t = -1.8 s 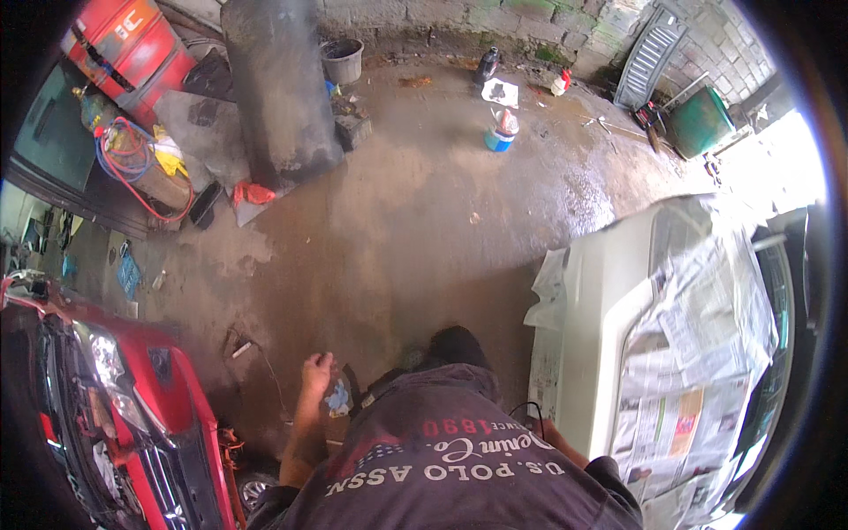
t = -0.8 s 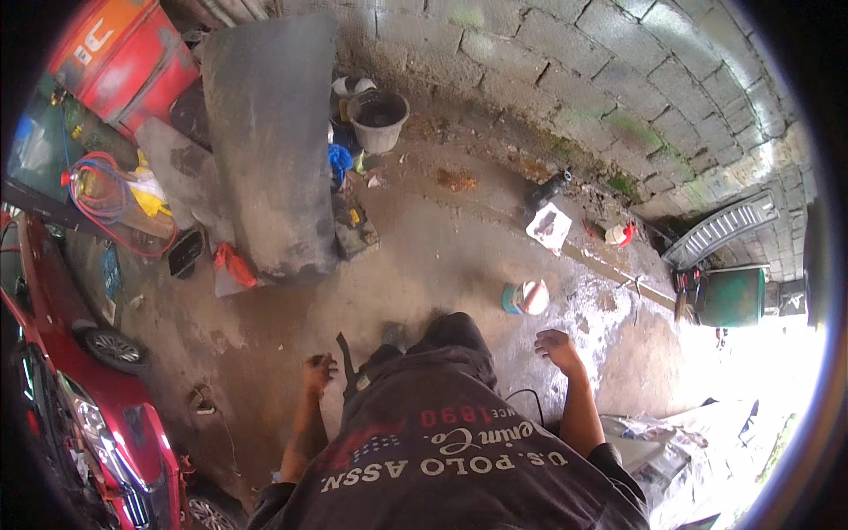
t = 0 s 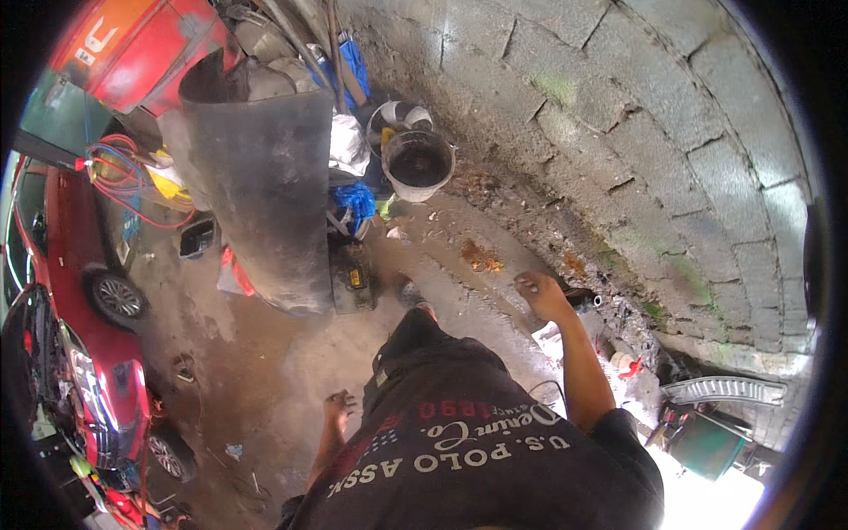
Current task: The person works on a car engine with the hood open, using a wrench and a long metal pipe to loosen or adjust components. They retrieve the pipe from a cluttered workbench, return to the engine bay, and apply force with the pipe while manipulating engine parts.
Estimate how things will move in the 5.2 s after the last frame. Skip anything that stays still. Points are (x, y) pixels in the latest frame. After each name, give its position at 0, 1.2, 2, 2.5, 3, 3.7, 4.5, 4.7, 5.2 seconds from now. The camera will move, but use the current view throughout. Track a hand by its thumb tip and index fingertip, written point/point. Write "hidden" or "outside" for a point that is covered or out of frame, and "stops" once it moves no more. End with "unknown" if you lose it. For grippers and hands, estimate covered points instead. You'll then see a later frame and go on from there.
long rusty metal pipe: (333, 46) (333, 46) (326, 12) (332, 75) (330, 86) (391, 467) (404, 466) (408, 474) (359, 489)
left hand: (349, 392)/(350, 393) (409, 200)/(402, 207) (337, 16)/(324, 20) (341, 57)/(331, 59) (342, 34)/(337, 37) (344, 488)/(355, 490) (405, 489)/(412, 487) (407, 497)/(412, 494) (347, 508)/(355, 506)
right hand: (519, 286)/(519, 280) outside unknown

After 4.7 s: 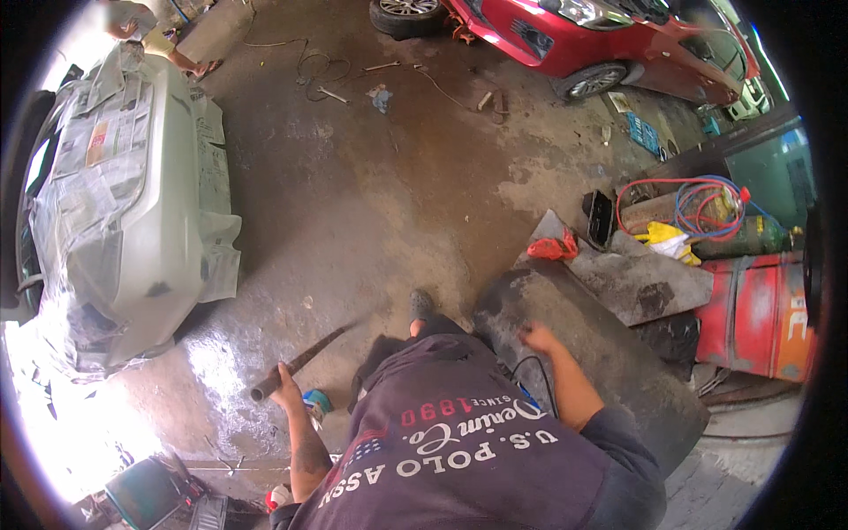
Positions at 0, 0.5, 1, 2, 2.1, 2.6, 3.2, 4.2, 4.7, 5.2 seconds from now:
long rusty metal pipe: (299, 360) (277, 208) (265, 74) outside outside outside outside outside outside outside
left hand: (280, 364)/(280, 365) (279, 267)/(278, 276) (255, 158)/(251, 163) (239, 31)/(235, 37) (238, 26)/(234, 32) outside outside unknown
right hand: (515, 334)/(519, 333) (486, 163)/(491, 167) (499, 127)/(499, 135) outside outside outside outside unknown

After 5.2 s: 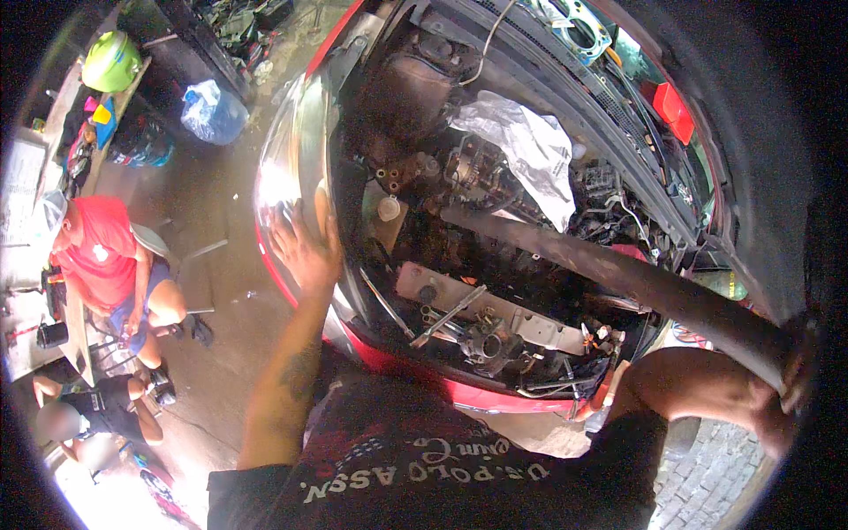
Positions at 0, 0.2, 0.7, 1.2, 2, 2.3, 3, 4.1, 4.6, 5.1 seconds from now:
long rusty metal pipe: (623, 274) (620, 262) (623, 303) (624, 295) (593, 278) (592, 307) (572, 340) (591, 324) (576, 313) (563, 288)

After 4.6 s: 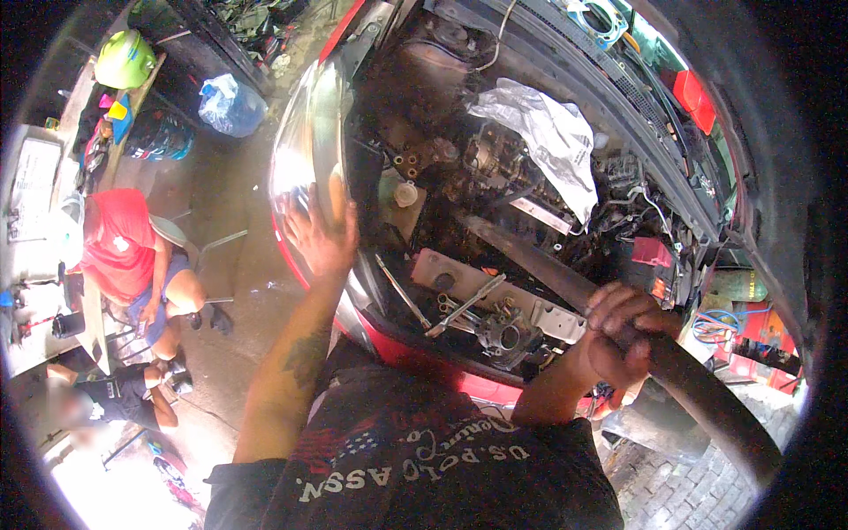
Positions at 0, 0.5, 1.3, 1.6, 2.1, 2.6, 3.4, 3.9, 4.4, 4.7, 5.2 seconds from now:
long rusty metal pipe: (596, 302) (582, 273) (640, 345) (667, 317) (631, 353) (625, 348) (639, 351) (639, 475) outside outside (552, 487)
left hand: (349, 205)/(311, 183) (355, 203)/(316, 182) (352, 203)/(313, 180) (350, 203)/(312, 182) (350, 201)/(311, 180) (349, 203)/(311, 180) (346, 200)/(308, 180) (351, 197)/(309, 173) (344, 198)/(312, 171) (340, 195)/(311, 166) (307, 219)/(286, 186)
right hand: (643, 361)/(644, 323) (526, 254)/(544, 236) (708, 488)/(720, 453) (717, 493)/(747, 445) (679, 439)/(696, 394) (666, 417)/(669, 380) (672, 403)/(674, 367) unknown

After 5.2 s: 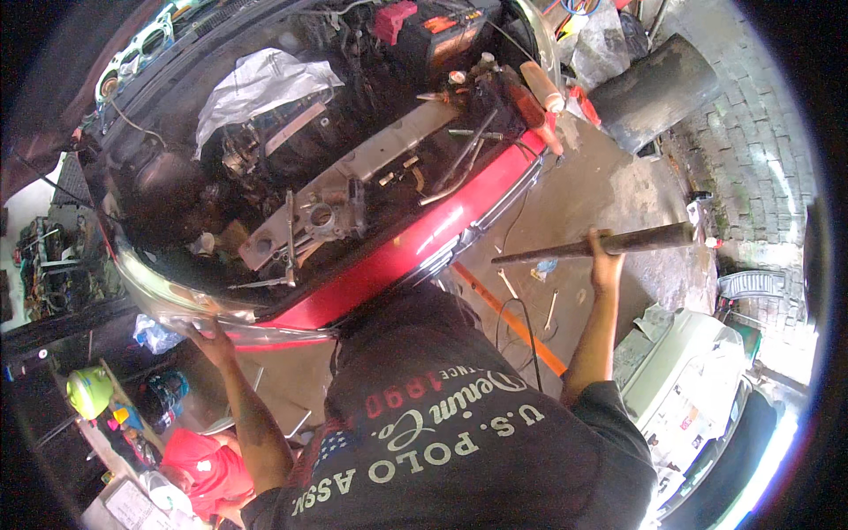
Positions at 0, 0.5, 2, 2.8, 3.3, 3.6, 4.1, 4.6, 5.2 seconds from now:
long rusty metal pipe: (603, 245) (559, 261) (509, 265) (515, 263) (521, 257) (519, 255) (524, 259) (521, 253) (525, 231)
steel wrench: (469, 146) (469, 146) (464, 137) (239, 224) (258, 207) (259, 211) hidden hidden hidden
left hand: (213, 319)/(189, 320) (251, 366)/(235, 359) (454, 170)/(441, 168) (254, 236)/(247, 236) (270, 220)/(267, 222) (264, 234)/(258, 236) (247, 234)/(239, 233) (257, 239)/(255, 239) (252, 256)/(251, 258)
right hand: (592, 230)/(592, 236) (550, 252)/(554, 254) (520, 270)/(524, 267) (528, 262)/(532, 260) (533, 254)/(537, 251) (531, 252)/(534, 250) (536, 254)/(538, 253) (525, 252)/(532, 249) (516, 235)/(530, 232)

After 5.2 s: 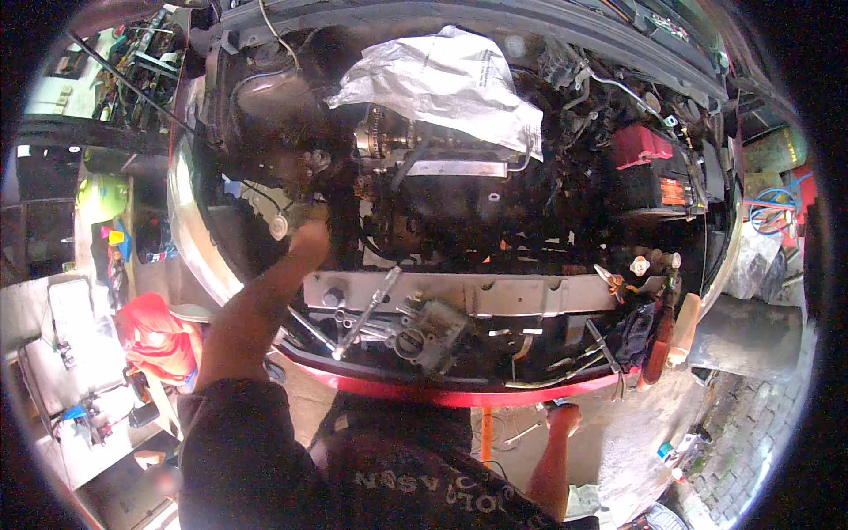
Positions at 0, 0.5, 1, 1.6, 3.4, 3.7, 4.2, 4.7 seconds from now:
long rusty metal pipe: (559, 404) (555, 401) (553, 398) hidden (529, 414) stops
left hand: (323, 238)/(320, 236) (320, 235)/(315, 230) (323, 233)/(317, 230) (321, 246)/(319, 247) (356, 231)/(349, 233) (356, 225)/(347, 228) stops
right hand: (549, 402)/(562, 407) (550, 394)/(559, 402) (548, 393)/(557, 398) (556, 397)/(560, 405) (526, 418)/(537, 427) (527, 427)/(536, 427) stops

